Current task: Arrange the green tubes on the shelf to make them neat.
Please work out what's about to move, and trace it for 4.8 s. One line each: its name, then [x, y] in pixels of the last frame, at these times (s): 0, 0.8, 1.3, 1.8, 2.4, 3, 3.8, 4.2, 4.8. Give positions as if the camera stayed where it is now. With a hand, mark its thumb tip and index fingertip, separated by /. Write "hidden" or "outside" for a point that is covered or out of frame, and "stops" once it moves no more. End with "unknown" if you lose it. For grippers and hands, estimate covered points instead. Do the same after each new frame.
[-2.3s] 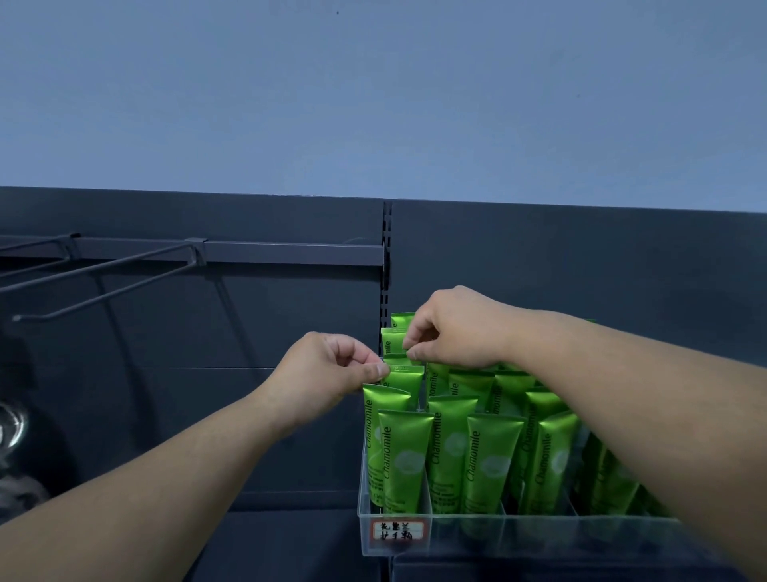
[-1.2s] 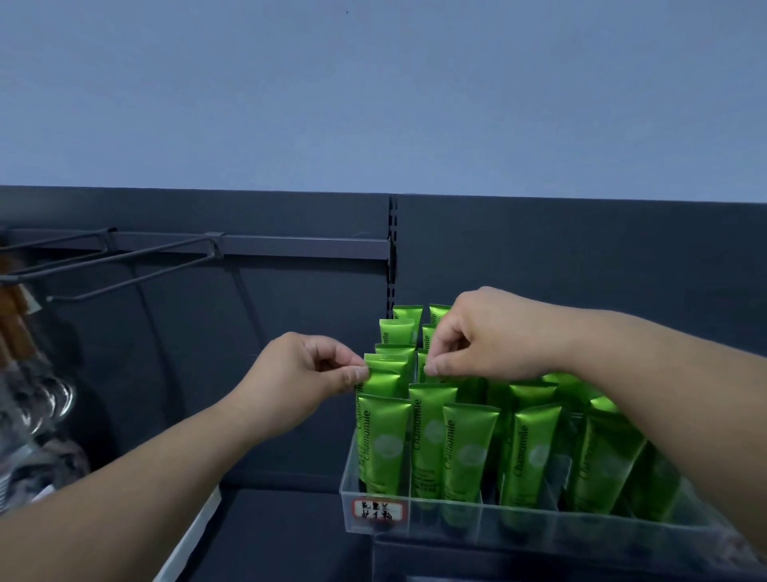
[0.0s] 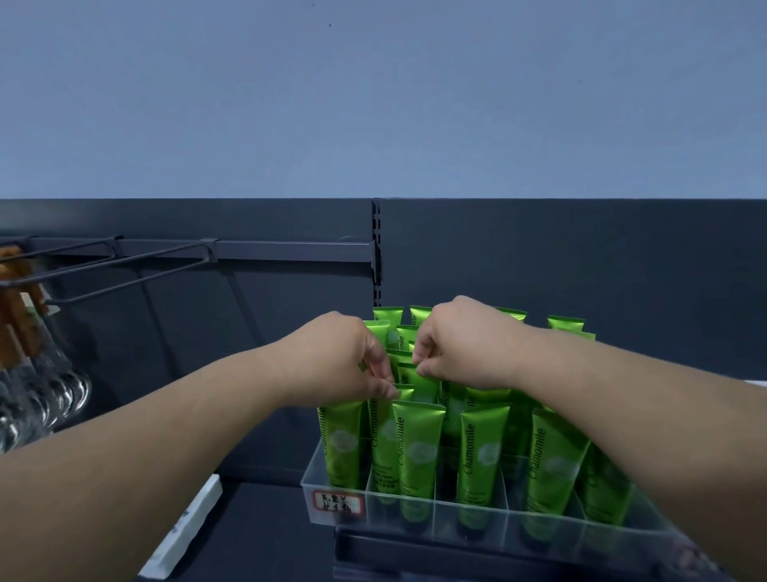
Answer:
green chamomile tube: [418, 454] [418, 454] [418, 454] [418, 454] [418, 454] [418, 454] [418, 455] [398, 450] [388, 451]
green chamomile tube: [385, 432] [406, 394] stops
left hand: [403, 389]/[391, 386] [402, 343]/[398, 346] [408, 351]/[406, 346] [416, 351]/[412, 349] [409, 348]/[405, 347] [409, 349]/[406, 348] [430, 419]/[412, 409] [412, 417]/[399, 403] [390, 335]/[389, 331]
right hand: [414, 363]/[411, 365] [421, 341]/[418, 342] [457, 350]/[452, 346] [448, 350]/[445, 346] [406, 354]/[413, 365] [402, 360]/[415, 368] [433, 320]/[435, 329] [441, 309]/[438, 323] [441, 301]/[442, 313]

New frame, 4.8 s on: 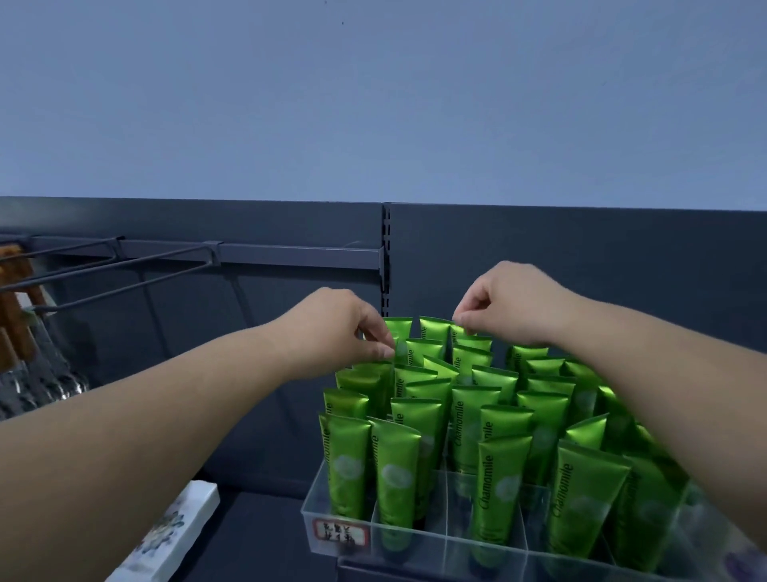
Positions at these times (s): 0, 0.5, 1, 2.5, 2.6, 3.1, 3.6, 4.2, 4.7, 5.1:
green chamomile tube: [440, 370] [434, 365] [448, 311] [635, 306] [620, 312] [592, 319] [592, 338] [585, 333] stops
green chamomile tube: hidden hidden hidden [580, 380] [580, 380] [580, 380] [580, 380] [580, 380] [582, 380] [604, 372]
green chamomile tube: hidden hidden hidden hidden hidden hidden hidden [536, 369] [557, 367] [564, 363]
left hand: [401, 352]/[399, 346] [416, 367]/[412, 367] [425, 367]/[421, 366] [598, 347]/[592, 347] [596, 347]/[590, 347] [582, 339]/[574, 330] [582, 340]/[574, 337] [568, 322]/[568, 322] [549, 364]/[538, 353] [531, 357]/[525, 354]
right hand: [455, 315]/[456, 328] [444, 339]/[448, 354] [465, 254]/[464, 272] [658, 246]/[644, 259] [641, 253]/[628, 266] [613, 284]/[597, 296] [591, 320]/[588, 331] [617, 311]/[601, 306] [588, 360]/[589, 359] [616, 346]/[620, 356]

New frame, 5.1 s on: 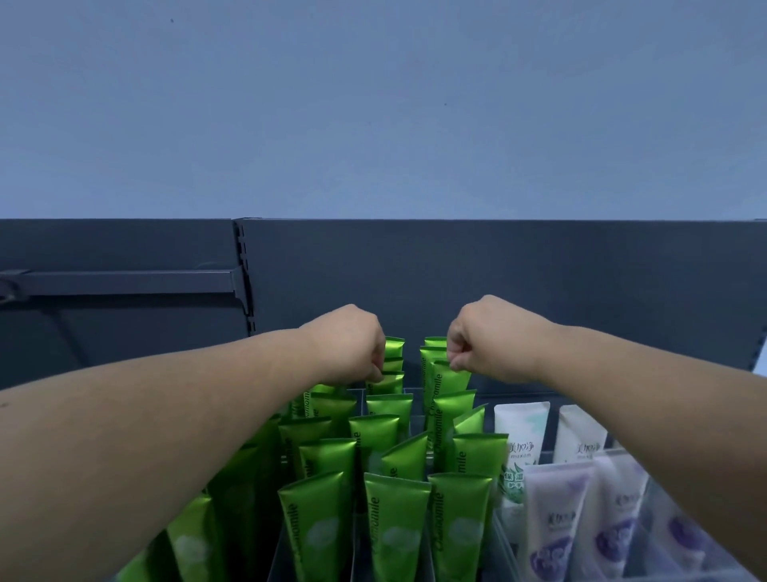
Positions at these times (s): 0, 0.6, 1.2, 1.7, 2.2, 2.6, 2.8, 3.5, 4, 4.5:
green chamomile tube: [385, 383] [425, 384] [425, 384] [425, 384] [435, 398] [417, 386] [394, 381] [378, 389] hidden hidden
left hand: [382, 373]/[378, 370] [422, 342]/[422, 336] [442, 366]/[440, 359] [441, 362]/[440, 358] [431, 387]/[426, 372] [409, 376]/[404, 371] [393, 371]/[388, 368] [386, 373]/[382, 368] [460, 395]/[432, 392] [503, 468]/[475, 461]
right hand: [454, 354]/[459, 363] [451, 369]/[450, 371] [465, 365]/[461, 369] [454, 366]/[447, 371] [457, 375]/[450, 369] [451, 366]/[448, 371] [448, 368]/[445, 372] [444, 374]/[438, 365] [479, 401]/[473, 398] [491, 421]/[497, 425]

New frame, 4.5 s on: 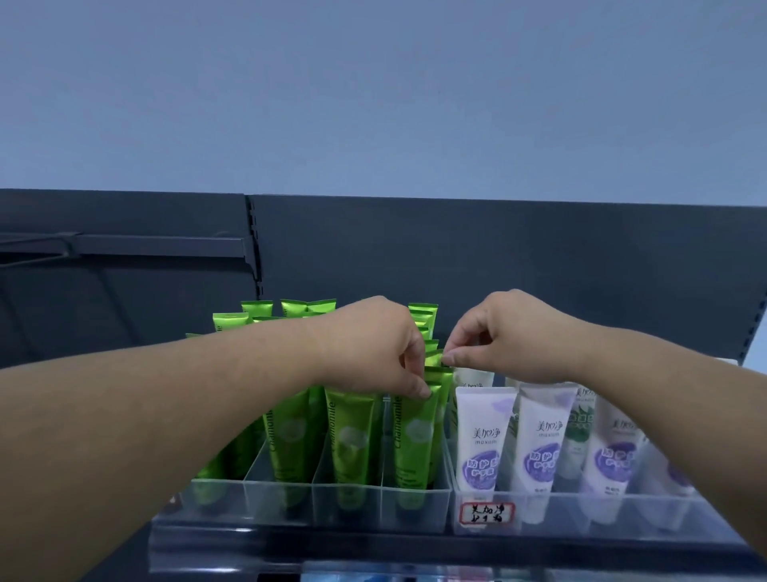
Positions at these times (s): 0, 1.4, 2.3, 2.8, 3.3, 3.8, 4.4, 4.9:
green chamomile tube: [415, 442] [432, 442] stops
left hand: [438, 388]/[418, 384] [421, 362]/[416, 361] [306, 401]/[326, 369] [307, 399]/[320, 376] [304, 349]/[312, 349] [323, 339]/[326, 343] [319, 339]/[327, 343] [315, 324]/[322, 324]
right hand: [436, 355]/[444, 361] [423, 355]/[416, 353] [345, 364]/[340, 365] [337, 360]/[336, 359] [342, 351]/[336, 349] [353, 348]/[349, 348] [355, 354]/[348, 353] [362, 333]/[355, 323]

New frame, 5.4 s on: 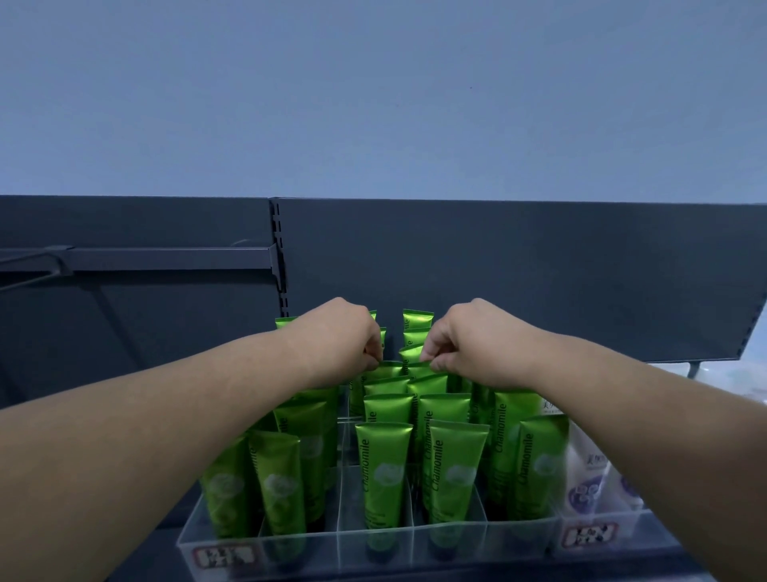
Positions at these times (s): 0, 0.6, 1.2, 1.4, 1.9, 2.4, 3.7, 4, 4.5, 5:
left hand: [379, 356]/[383, 356] [394, 377]/[390, 375] [384, 372]/[382, 373] [379, 372]/[380, 372] [379, 363]/[384, 367] [379, 369]/[384, 371] [391, 391]/[385, 393] [392, 391]/[386, 393] [334, 345]/[331, 345] [281, 446]/[274, 430]
right hand: [428, 360]/[418, 360] [428, 384]/[424, 378] [437, 381]/[436, 381] [438, 378]/[439, 381] [443, 369]/[444, 374] [441, 372]/[440, 379] [426, 394]/[427, 397] [429, 397]/[428, 396] [388, 374]/[385, 363] [295, 401]/[290, 392]

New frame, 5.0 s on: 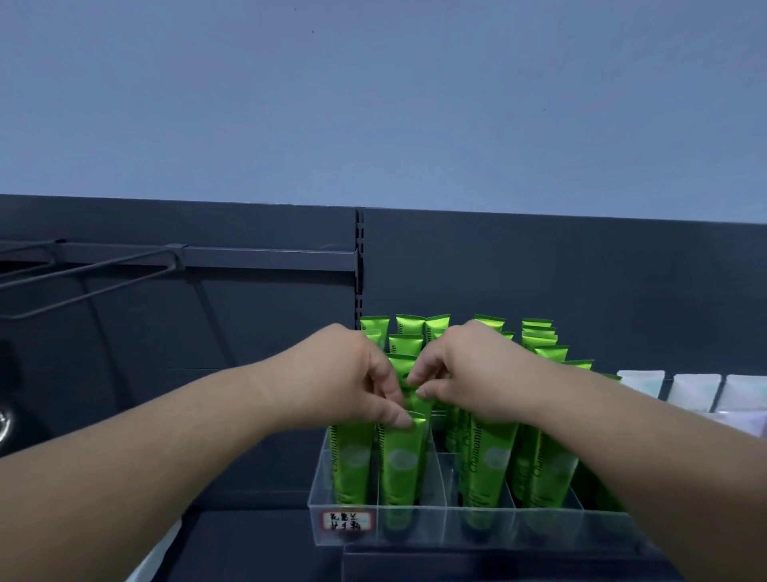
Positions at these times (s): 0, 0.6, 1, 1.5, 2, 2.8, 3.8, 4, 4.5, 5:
green chamomile tube: [403, 466] [419, 458] stops
green chamomile tube: [417, 402] [430, 396] [435, 401] [425, 398] stops
left hand: [414, 422]/[401, 410] [437, 408]/[419, 408] [445, 415]/[423, 409] [404, 353]/[407, 352] [411, 352]/[413, 354] [421, 355]/[421, 353] [346, 385]/[339, 390] [352, 387]/[346, 393] [337, 361]/[338, 358] [345, 370]/[342, 375]
right hand: [410, 388]/[401, 380] [423, 386]/[420, 389] [426, 384]/[424, 384] [417, 370]/[410, 368] [422, 365]/[421, 372] [420, 368]/[418, 374] [362, 371]/[357, 363] [368, 372]/[363, 363] [377, 347]/[366, 345] [371, 354]/[364, 363]

